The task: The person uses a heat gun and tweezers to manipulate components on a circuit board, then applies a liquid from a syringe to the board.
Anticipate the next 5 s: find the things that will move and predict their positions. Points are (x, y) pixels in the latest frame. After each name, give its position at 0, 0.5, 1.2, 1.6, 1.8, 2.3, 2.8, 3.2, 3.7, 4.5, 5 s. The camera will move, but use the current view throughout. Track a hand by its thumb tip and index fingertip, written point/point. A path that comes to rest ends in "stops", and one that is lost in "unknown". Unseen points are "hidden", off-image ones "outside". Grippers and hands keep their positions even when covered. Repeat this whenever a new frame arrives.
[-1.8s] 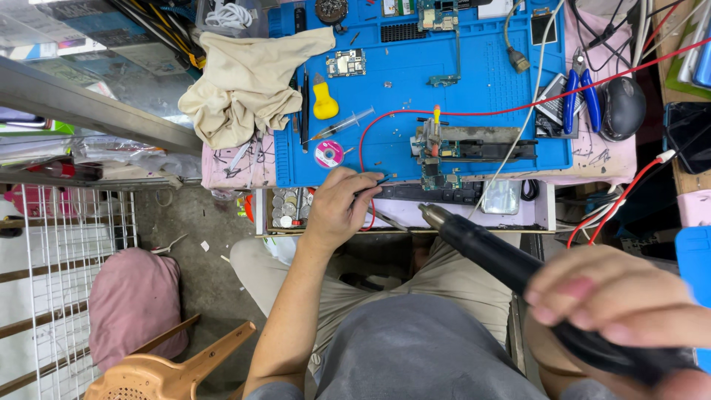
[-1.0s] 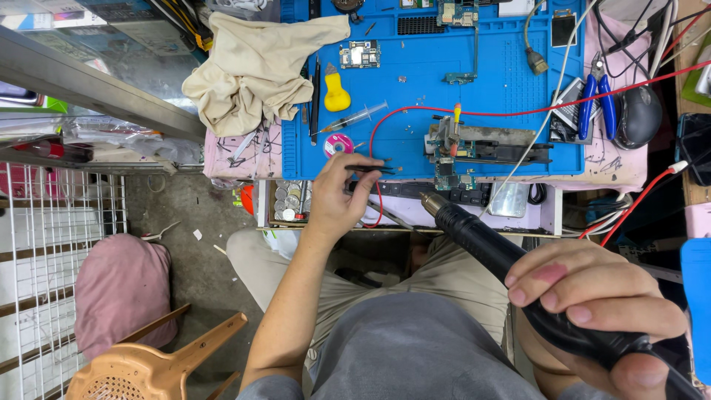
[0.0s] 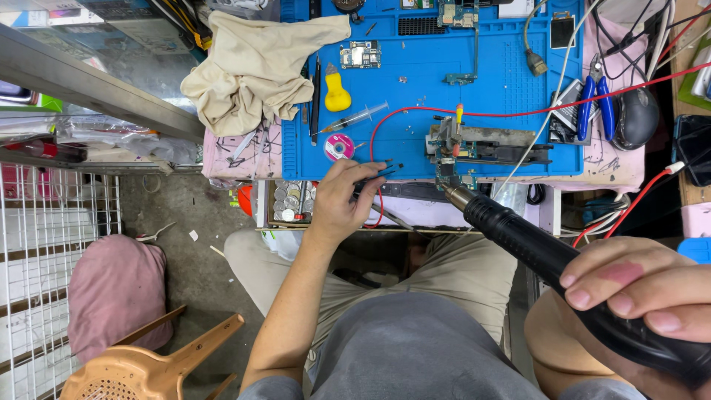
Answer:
black heat gun: (561, 264) (562, 264) (573, 264) (579, 266) (580, 267) (581, 266) (578, 255) (573, 258) (568, 258) (575, 253) (577, 257)
black tweezers: (372, 178) (373, 176) (375, 174) (409, 176) (410, 174) (410, 175) (394, 180) (390, 194) (364, 178) (386, 185) (393, 189)
left hand: (382, 180)/(373, 171) (382, 177)/(374, 169) (381, 175)/(370, 168) (417, 183)/(411, 169) (417, 181)/(412, 166) (418, 182)/(412, 166) (396, 184)/(384, 171) (402, 202)/(378, 173) (381, 194)/(343, 156) (403, 195)/(388, 179) (407, 196)/(394, 182)
right hand: (697, 398)/(655, 319) outside/(662, 310) outside/(680, 317) (710, 387)/(689, 320) outside/(689, 321) outside/(687, 317) outside/(690, 301) (693, 323)/(678, 314) (690, 305)/(673, 295) (697, 308)/(679, 293) (702, 311)/(685, 297)

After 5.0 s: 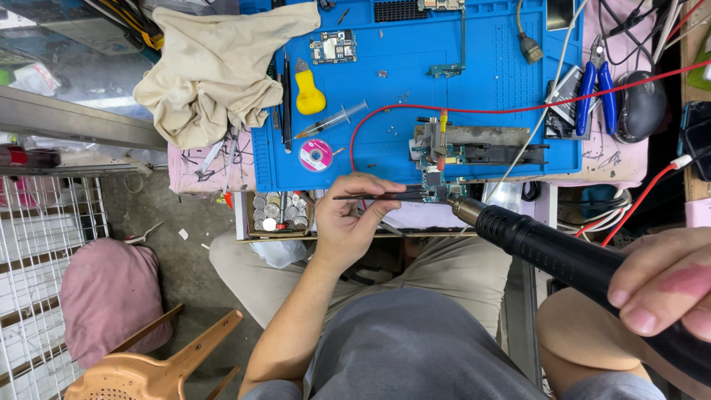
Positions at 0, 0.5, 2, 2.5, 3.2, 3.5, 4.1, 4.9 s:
black heat gun: (578, 267) (577, 265) (574, 265) (574, 264) (564, 252) (563, 250) (559, 247) (557, 238)
right hand: outside/(695, 318) (705, 333)/(689, 317) (699, 331)/(685, 318) (704, 329)/(687, 317) outside/(679, 303) outside/(670, 290) (704, 287)/(653, 288) (708, 277)/(670, 279)

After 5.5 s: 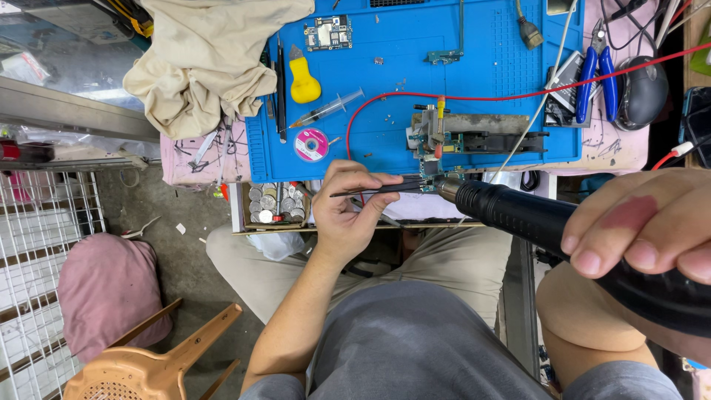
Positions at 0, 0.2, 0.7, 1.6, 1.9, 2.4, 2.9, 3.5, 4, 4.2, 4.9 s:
black tweezers: (375, 190) (376, 190) (375, 190) (376, 190) (375, 190) (376, 189) (358, 188) (336, 162) (339, 160) stops
left hand: (396, 196)/(377, 183) (396, 195)/(377, 182) (395, 196)/(377, 185) (396, 195)/(378, 184) (395, 196)/(378, 183) (396, 195)/(378, 182) (376, 191)/(353, 183) (358, 166)/(335, 154) (359, 164)/(338, 153) (358, 162)/(340, 152) (359, 160)/(341, 149)
right hand: outside/(685, 265) outside/(683, 263) (707, 289)/(671, 261) (703, 282)/(675, 254) (700, 279)/(671, 254) (694, 278)/(669, 252) outside/(664, 257) (704, 262)/(663, 262) (703, 264)/(671, 260) (704, 264)/(674, 258) outside/(677, 260)

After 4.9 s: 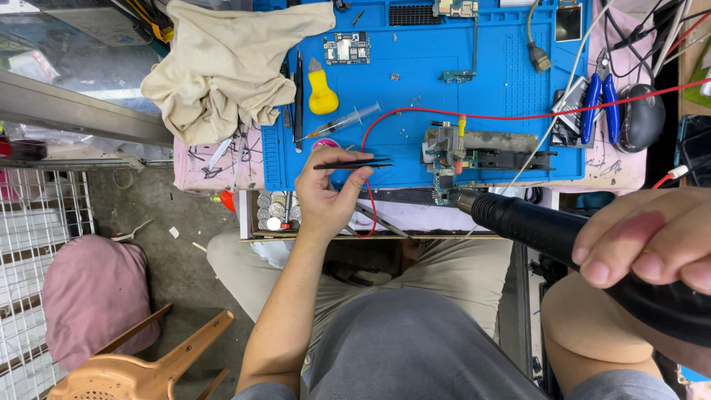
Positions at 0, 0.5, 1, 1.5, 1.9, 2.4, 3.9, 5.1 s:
black tweezers: (352, 164) (353, 163) (352, 162) (352, 162) (351, 162) (375, 112) (361, 215) (360, 222)
clear plastic syringe: (345, 120) (345, 120) (345, 120) (345, 120) (345, 120) hidden (395, 178) (396, 183)
left hand: (370, 169)/(354, 157) (369, 168)/(353, 156) (369, 169)/(353, 155) (369, 167)/(353, 154) (367, 169)/(351, 155) (363, 126)/(369, 83) (399, 185)/(365, 160) (400, 192)/(365, 174)
right hand: outside/(688, 281) outside/(691, 271) outside/(692, 269) outside/(691, 268) outside/(691, 265) outside/(693, 263) outside/(693, 255) outside/(694, 257)

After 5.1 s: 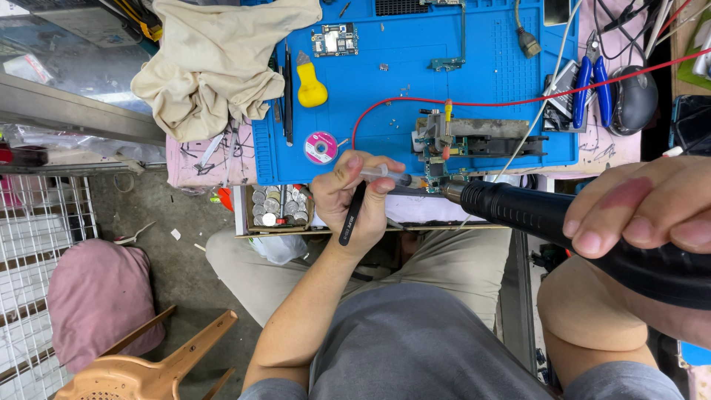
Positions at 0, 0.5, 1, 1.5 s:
black tweezers: (352, 213) (352, 215) (324, 116) (312, 97)
clear plastic syringe: (387, 173) (388, 175) (345, 130) (350, 108)
left hand: (391, 183)/(355, 166) (391, 182)/(358, 164) (337, 97)/(310, 64) (335, 108)/(324, 96)
right hand: outside/(681, 233) outside/(682, 235) outside/(684, 238) outside/(694, 247)

